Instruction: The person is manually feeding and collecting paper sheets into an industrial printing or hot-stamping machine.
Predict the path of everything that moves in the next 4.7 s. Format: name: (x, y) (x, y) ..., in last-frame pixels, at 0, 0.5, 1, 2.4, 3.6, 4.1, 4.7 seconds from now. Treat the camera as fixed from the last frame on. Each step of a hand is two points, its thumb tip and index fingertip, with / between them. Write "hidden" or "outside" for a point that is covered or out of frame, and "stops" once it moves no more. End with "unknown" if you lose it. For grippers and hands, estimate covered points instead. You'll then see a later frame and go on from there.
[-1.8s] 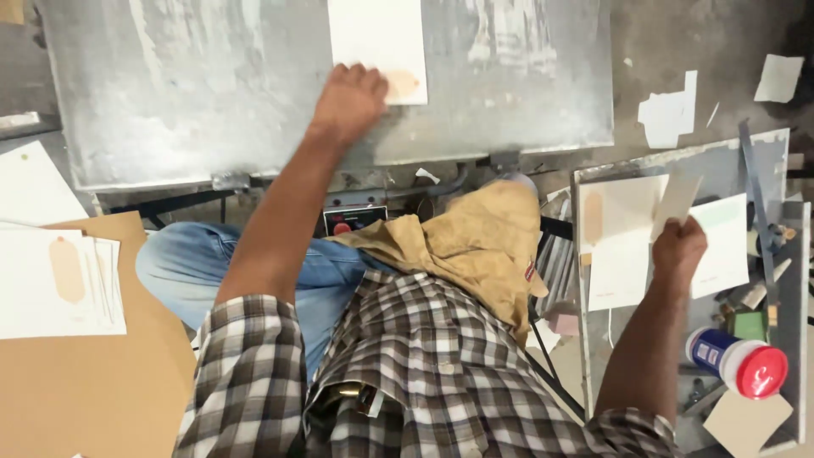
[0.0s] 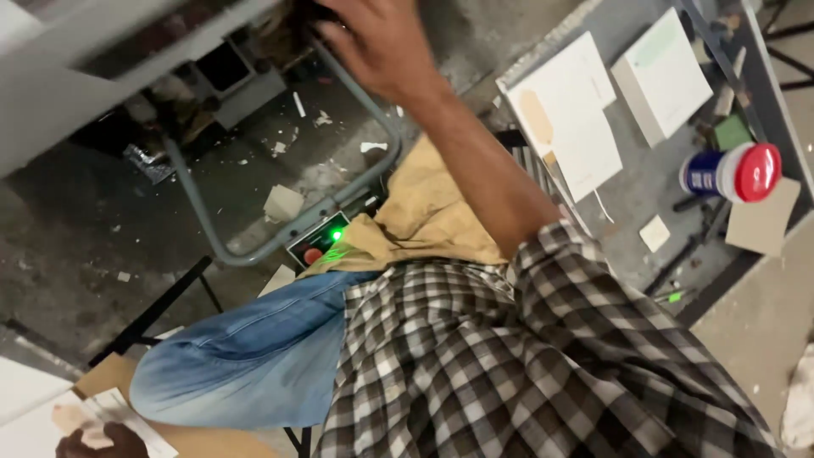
white printed sheet with peach tag: hidden hidden hidden (64, 214) (66, 425) stops
white printed sheet with peach tag: (560, 92) (560, 92) (569, 108) (286, 62) hidden hidden hidden
left hand: (107, 431)/(89, 434) (135, 406)/(112, 410) (91, 407)/(73, 410) (144, 258)/(145, 254) (124, 425)/(103, 429) (167, 405)/(144, 415) (99, 391)/(77, 388)
right hand: (324, 28)/outside (531, 150)/(557, 120) (541, 152)/(556, 121) (332, 113)/(306, 101) unknown

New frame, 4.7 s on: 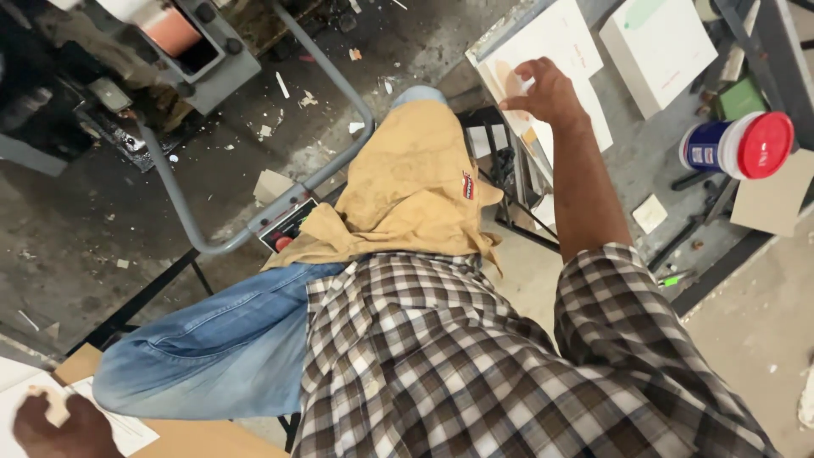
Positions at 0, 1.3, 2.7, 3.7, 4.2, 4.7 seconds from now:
white printed sheet with peach tag: hidden outside (85, 424) (59, 450) stops
white printed sheet with peach tag: (541, 53) (221, 68) hidden hidden (158, 25) (193, 85)
white printed sheet with peach tag: hidden (488, 78) (488, 78) (544, 49) (529, 102) (343, 4)
left hand: (74, 402)/(51, 401) (112, 296)/(111, 291) (127, 429)/(112, 433) unknown
right hand: (500, 108)/(516, 74) (270, 115)/(241, 106) (494, 40)/(500, 28) (511, 97)/(523, 73) (552, 88)/(551, 81) (466, 28)/(452, 11)

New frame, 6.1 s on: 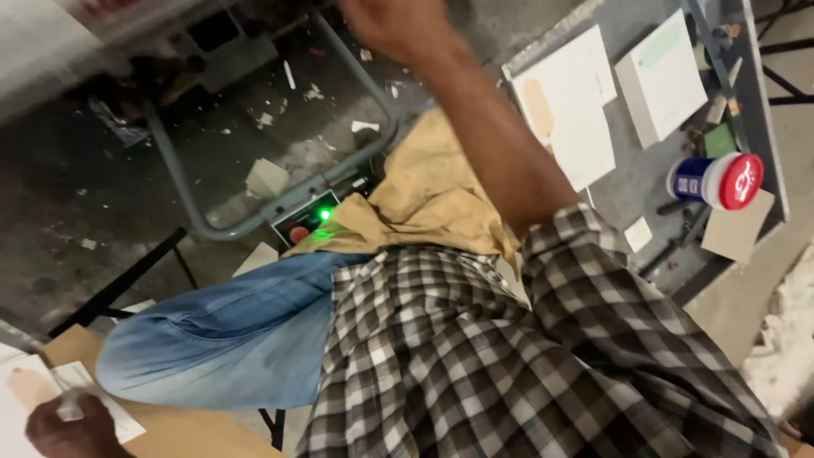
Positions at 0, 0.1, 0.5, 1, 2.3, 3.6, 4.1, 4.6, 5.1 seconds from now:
white printed sheet with peach tag: (19, 405) (22, 392) outside outside outside hidden hidden hidden hidden
white printed sheet with peach tag: hidden hidden hidden hidden (222, 38) (25, 402) outside stops
white printed sheet with peach tag: (563, 81) (563, 81) (563, 81) (571, 83) outside hidden hidden hidden hidden
white printed sheet with peach tag: hidden hidden hidden hidden (576, 88) (576, 88) (576, 88) (577, 87) (570, 105)
left hand: (78, 403)/(62, 402) (72, 401)/(55, 399) (94, 384)/(78, 384) (60, 388)/(46, 391) (227, 129)/(229, 125) (76, 409)/(66, 402) (78, 409)/(64, 405) (57, 410)/(42, 406) (110, 196)/(101, 176)

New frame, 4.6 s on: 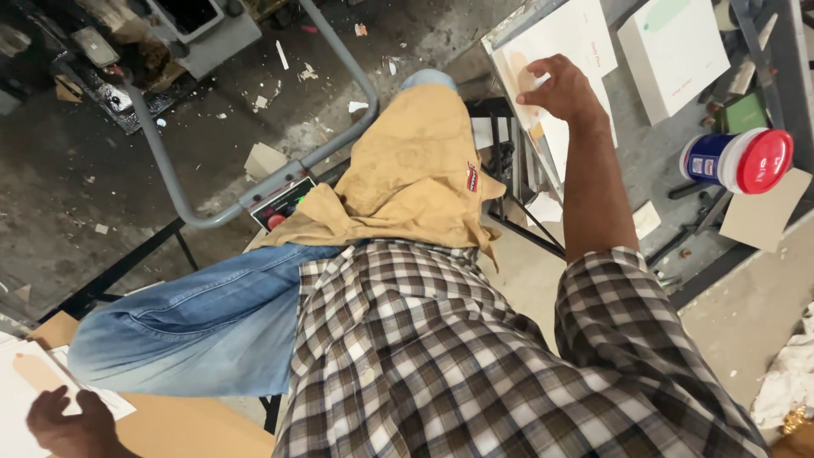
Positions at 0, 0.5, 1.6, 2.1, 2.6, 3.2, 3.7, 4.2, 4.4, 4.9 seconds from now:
white printed sheet with peach tag: hidden hidden outside outside (25, 396) (1, 407) stops
white printed sheet with peach tag: (556, 48) (551, 69) (140, 41) (112, 24) hidden hidden hidden hidden outside (143, 49)
white printed sheet with peach tag: hidden hidden (566, 65) (566, 65) (566, 65) (566, 65) (564, 66) (564, 66) (553, 74) outside
left hand: (73, 399)/(58, 396) (62, 201)/(49, 183) (31, 305)/(35, 314) (50, 399)/(55, 399) (91, 382)/(78, 382) (107, 380)/(92, 386) (63, 386)/(33, 393) (85, 174)/(70, 156) (164, 41)/(138, 18) (211, 113)/(214, 110)
right hand: (520, 102)/(531, 72) (541, 98)/(538, 85) (240, 88)/(210, 78) (212, 79)/(191, 59) unknown

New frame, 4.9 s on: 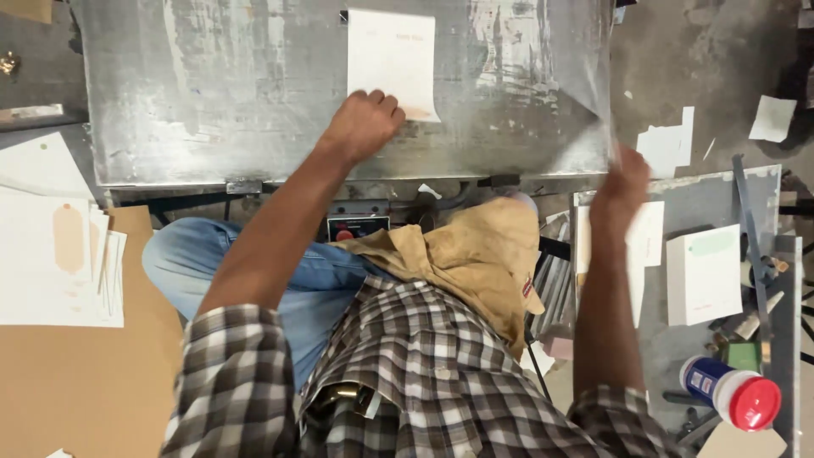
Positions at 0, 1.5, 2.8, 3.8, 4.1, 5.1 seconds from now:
white printed sheet with peach tag: (392, 65) (63, 273) (24, 262) (24, 262) (24, 262) hidden
white printed sheet with peach tag: (603, 102) hidden hidden (384, 76) (58, 122) (87, 202)
white printed sheet with peach tag: (632, 234) (632, 234) (640, 227) (568, 69) (416, 59) hidden
left hand: (383, 123)/(386, 122) (111, 295)/(108, 287) (124, 225)/(112, 208) (365, 130)/(369, 128) (109, 198)/(113, 198) unknown

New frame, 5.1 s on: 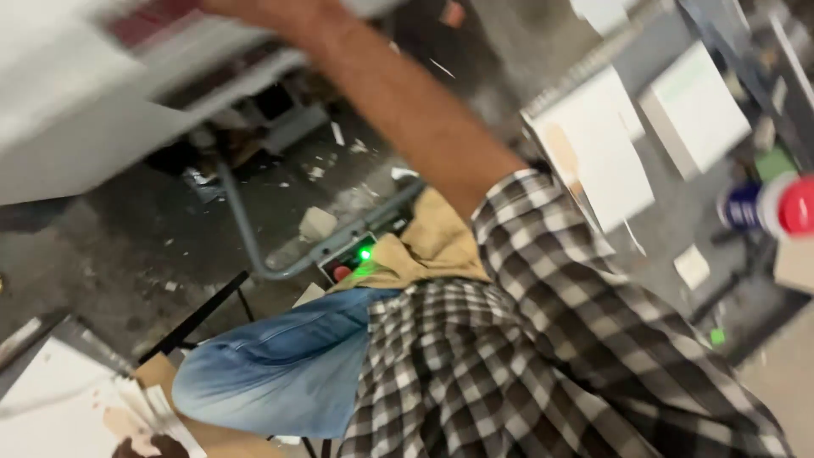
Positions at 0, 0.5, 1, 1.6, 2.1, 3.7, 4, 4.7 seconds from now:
white printed sheet with peach tag: (59, 391) (94, 416) (94, 416) (94, 416) (94, 416) hidden hidden hidden
white printed sheet with peach tag: hidden hidden hidden hidden (260, 100) (98, 435) (87, 421) (87, 421)
white printed sheet with peach tag: (585, 123) (585, 123) (599, 121) (582, 108) (546, 34) hidden hidden hidden
white printed sheet with peach tag: hidden hidden hidden hidden (554, 127) (554, 127) (554, 127) (657, 106)

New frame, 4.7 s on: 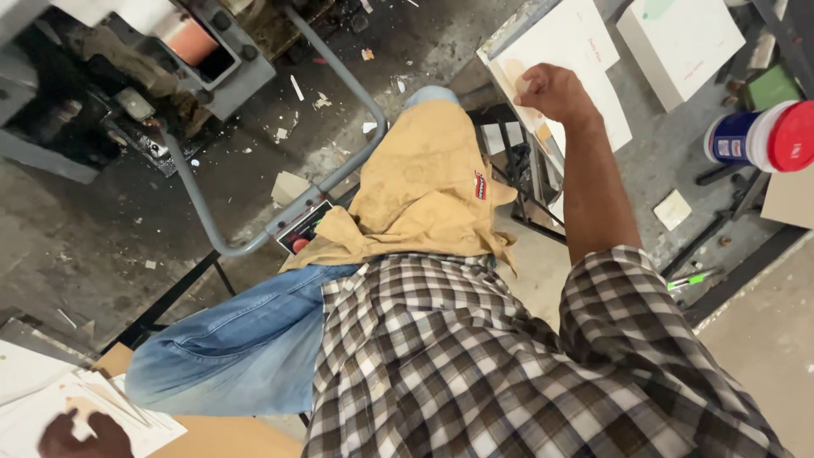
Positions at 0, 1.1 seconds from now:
white printed sheet with peach tag: (555, 51) outside
left hand: (86, 421)/(74, 418) (177, 210)/(177, 206)
right hand: (518, 101)/(527, 79) (332, 64)/(310, 50)

